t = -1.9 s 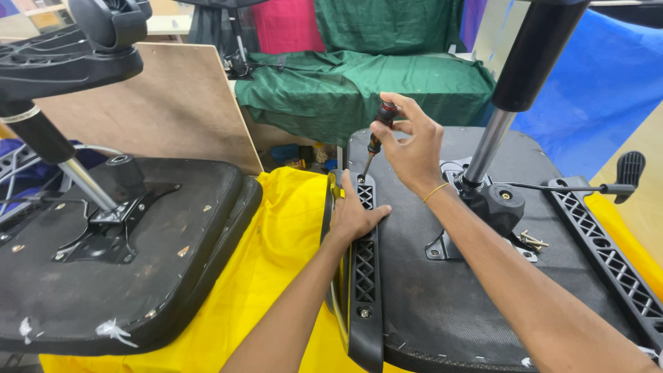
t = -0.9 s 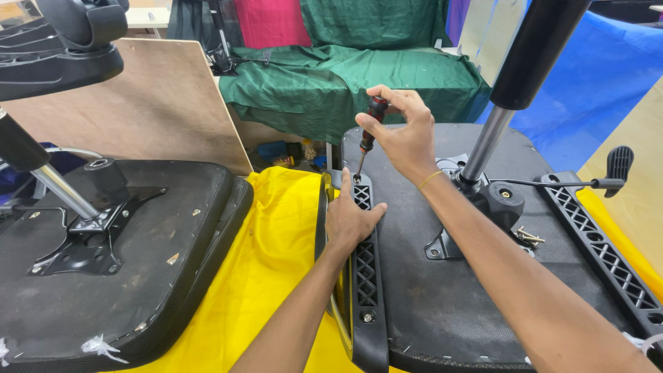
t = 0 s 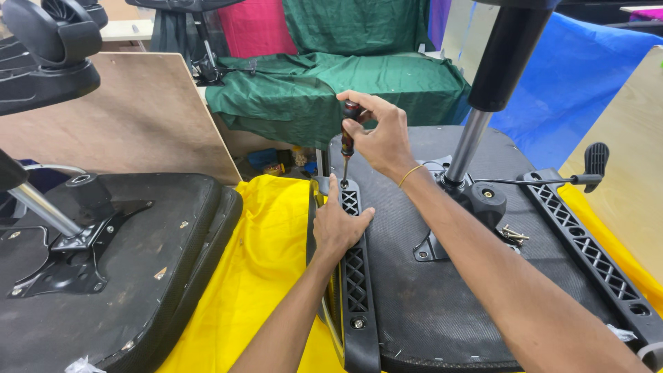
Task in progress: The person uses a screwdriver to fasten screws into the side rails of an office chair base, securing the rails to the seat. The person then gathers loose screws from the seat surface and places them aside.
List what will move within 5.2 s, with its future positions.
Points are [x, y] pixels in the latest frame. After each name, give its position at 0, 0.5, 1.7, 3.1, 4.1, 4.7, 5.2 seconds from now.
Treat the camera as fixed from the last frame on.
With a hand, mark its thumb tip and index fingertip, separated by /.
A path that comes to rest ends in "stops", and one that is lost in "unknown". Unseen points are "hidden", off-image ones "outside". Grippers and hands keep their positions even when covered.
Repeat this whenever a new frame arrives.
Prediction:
right hand: [347, 126]/[340, 95] [348, 126]/[339, 101] [338, 129]/[332, 98] [346, 131]/[329, 99] [331, 128]/[337, 103] [342, 135]/[334, 110] [345, 134]/[327, 110]

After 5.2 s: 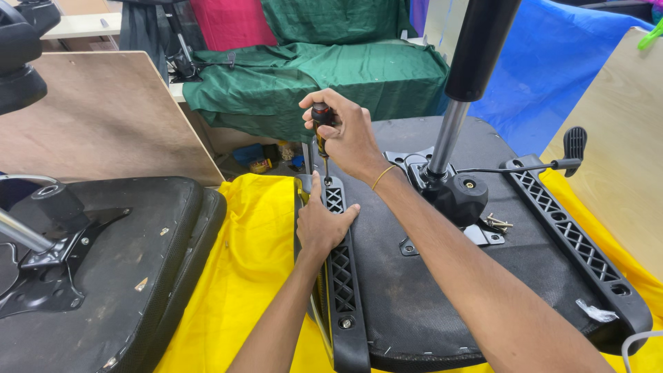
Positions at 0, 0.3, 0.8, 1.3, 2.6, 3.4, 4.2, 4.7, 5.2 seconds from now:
right hand: [323, 129]/[303, 106] [301, 127]/[298, 98] [314, 126]/[303, 103] [329, 120]/[313, 99] [324, 128]/[316, 98] [327, 125]/[324, 102] [334, 129]/[316, 87] [315, 129]/[309, 91] [306, 123]/[305, 98]

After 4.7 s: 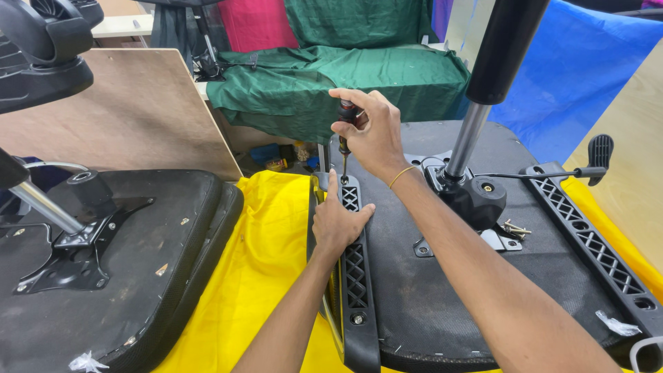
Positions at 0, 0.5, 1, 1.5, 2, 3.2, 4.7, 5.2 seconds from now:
left hand: [371, 209]/[327, 168] [372, 208]/[327, 168] [371, 209]/[327, 169] [371, 208]/[325, 169] [371, 205]/[342, 221] [372, 206]/[340, 221] stops
right hand: [335, 129]/[332, 91] [327, 123]/[327, 98] [343, 127]/[339, 104] [353, 121]/[340, 102] [342, 124]/[334, 87] [347, 119]/[343, 92] [361, 122]/[352, 84] [334, 120]/[337, 90]

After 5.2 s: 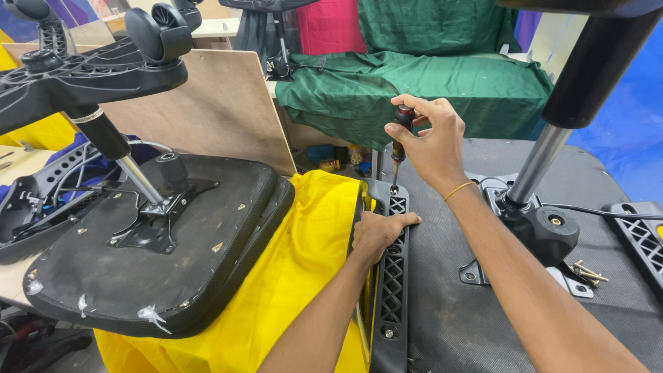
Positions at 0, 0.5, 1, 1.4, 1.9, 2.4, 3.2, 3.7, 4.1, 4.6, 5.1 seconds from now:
red and black screwdriver: [400, 145] [405, 145] [404, 145] [405, 144] [404, 146] [403, 147] [404, 145] [401, 146] [412, 146] [471, 287] [473, 299]
left hand: [419, 220]/[378, 227] [420, 221]/[380, 229] [417, 221]/[384, 231] [418, 221]/[383, 231] [418, 220]/[382, 231] [418, 221]/[383, 232] [417, 220]/[383, 231] [417, 220]/[378, 229] [416, 218]/[379, 226] [444, 237]/[429, 236] [473, 253]/[480, 274]
right hand: [388, 129]/[395, 99] [401, 135]/[397, 105] [409, 126]/[403, 102] [412, 130]/[414, 91] [404, 133]/[405, 101] [395, 132]/[404, 102] [400, 131]/[407, 97] [398, 134]/[400, 97] [408, 140]/[420, 94] [460, 276]/[483, 218] outside

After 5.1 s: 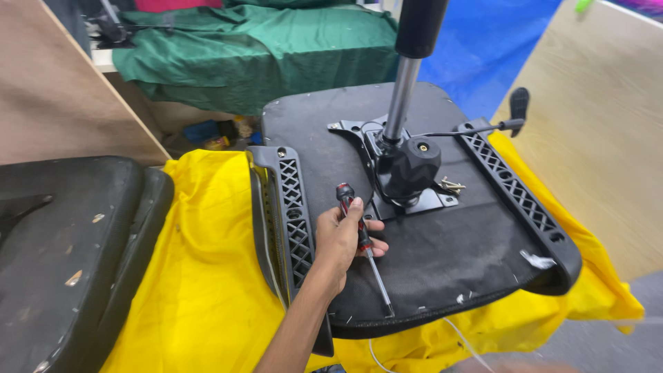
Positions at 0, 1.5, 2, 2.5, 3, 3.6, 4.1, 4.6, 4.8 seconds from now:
red and black screwdriver: [364, 240] [361, 248] [365, 244] [366, 247] [376, 251] [545, 164] [567, 100] [515, 87] [517, 87]
left hand: [355, 199]/[365, 216] [359, 201]/[365, 220] [365, 199]/[368, 218] [370, 204]/[370, 221] [382, 206]/[379, 224] [583, 171]/[555, 137] [546, 174]/[517, 156] [515, 162]/[491, 120] [517, 164]/[493, 123]
right hand: [466, 349]/[442, 289] [529, 257]/[548, 245] [522, 259]/[547, 253] [522, 259]/[547, 250] [526, 260]/[548, 246] [552, 146]/[524, 119] [595, 59]/[604, 32] [525, 61]/[536, 41] [523, 67]/[532, 44]

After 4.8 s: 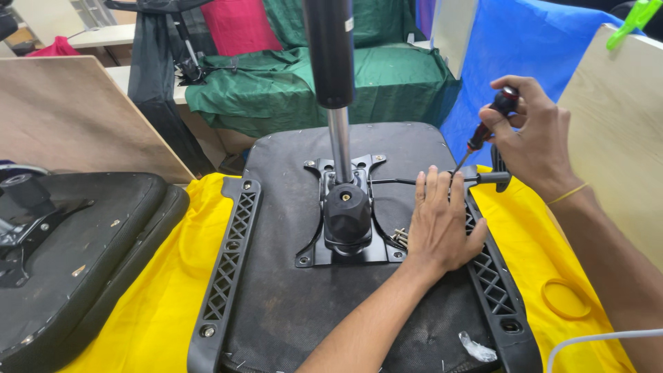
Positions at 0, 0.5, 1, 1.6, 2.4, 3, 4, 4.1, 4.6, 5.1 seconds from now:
left hand: [482, 223]/[456, 173] [489, 239]/[460, 179] [487, 236]/[474, 178] [488, 231]/[461, 174] [486, 235]/[455, 179] [485, 230]/[459, 182] [486, 231]/[463, 185] stops
right hand: [485, 113]/[495, 87] [480, 116]/[479, 88] [481, 120]/[469, 87] [488, 106]/[477, 82] [478, 80]/[480, 86] [501, 77]/[505, 106] [484, 91]/[489, 79] [485, 98]/[482, 84] [475, 91]/[481, 77] [482, 95]/[480, 76]

